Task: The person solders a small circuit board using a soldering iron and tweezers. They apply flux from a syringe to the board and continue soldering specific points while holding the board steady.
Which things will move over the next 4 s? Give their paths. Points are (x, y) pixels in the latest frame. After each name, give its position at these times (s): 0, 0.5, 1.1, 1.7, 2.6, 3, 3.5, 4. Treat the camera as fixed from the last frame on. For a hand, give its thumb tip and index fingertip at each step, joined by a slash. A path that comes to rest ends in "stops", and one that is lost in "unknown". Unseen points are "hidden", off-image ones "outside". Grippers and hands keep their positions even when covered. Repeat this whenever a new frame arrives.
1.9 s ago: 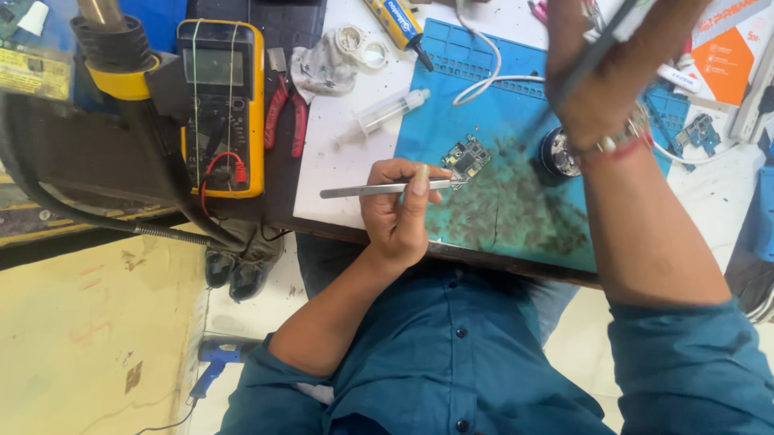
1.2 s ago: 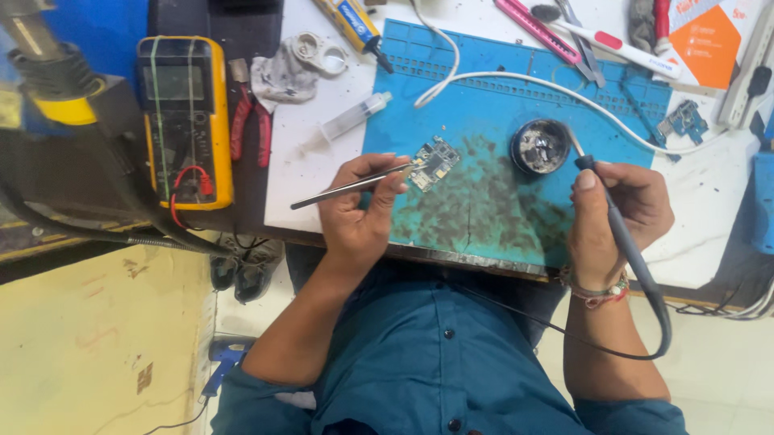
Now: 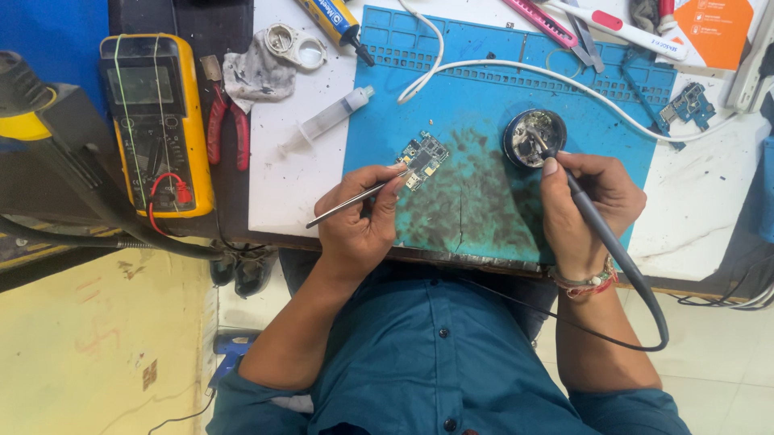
metal tweezers: (360, 197) (375, 184) (385, 190) stops
dark gray soldering iron: (590, 213) (524, 234) (518, 236) stops
left hand: (400, 179)/(393, 169) (414, 173)/(410, 162) (420, 174)/(413, 164) stops
right hand: (554, 160)/(562, 160) (481, 204)/(490, 193) (471, 202)/(483, 197) stops

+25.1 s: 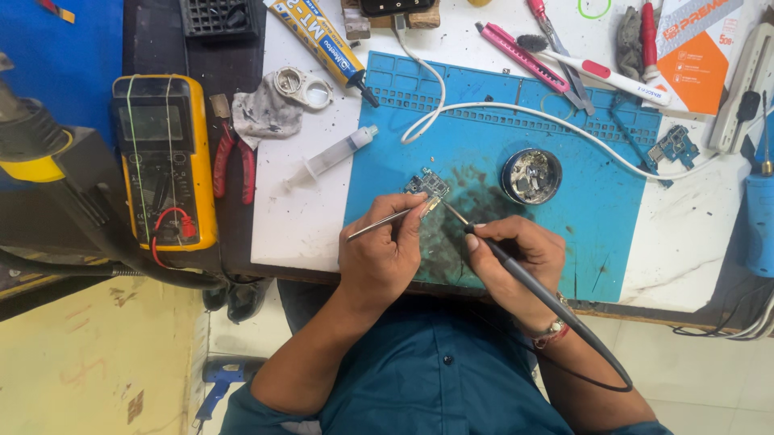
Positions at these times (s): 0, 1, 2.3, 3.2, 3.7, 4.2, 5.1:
metal tweezers: (391, 217) (387, 218) (371, 220) outside (387, 202) (361, 240) (383, 221)
left hand: (423, 206)/(415, 198) (423, 205)/(415, 197) (402, 209)/(404, 200) (403, 30)/(384, 27) (395, 202)/(392, 186) (403, 214)/(398, 184) (419, 208)/(417, 197)

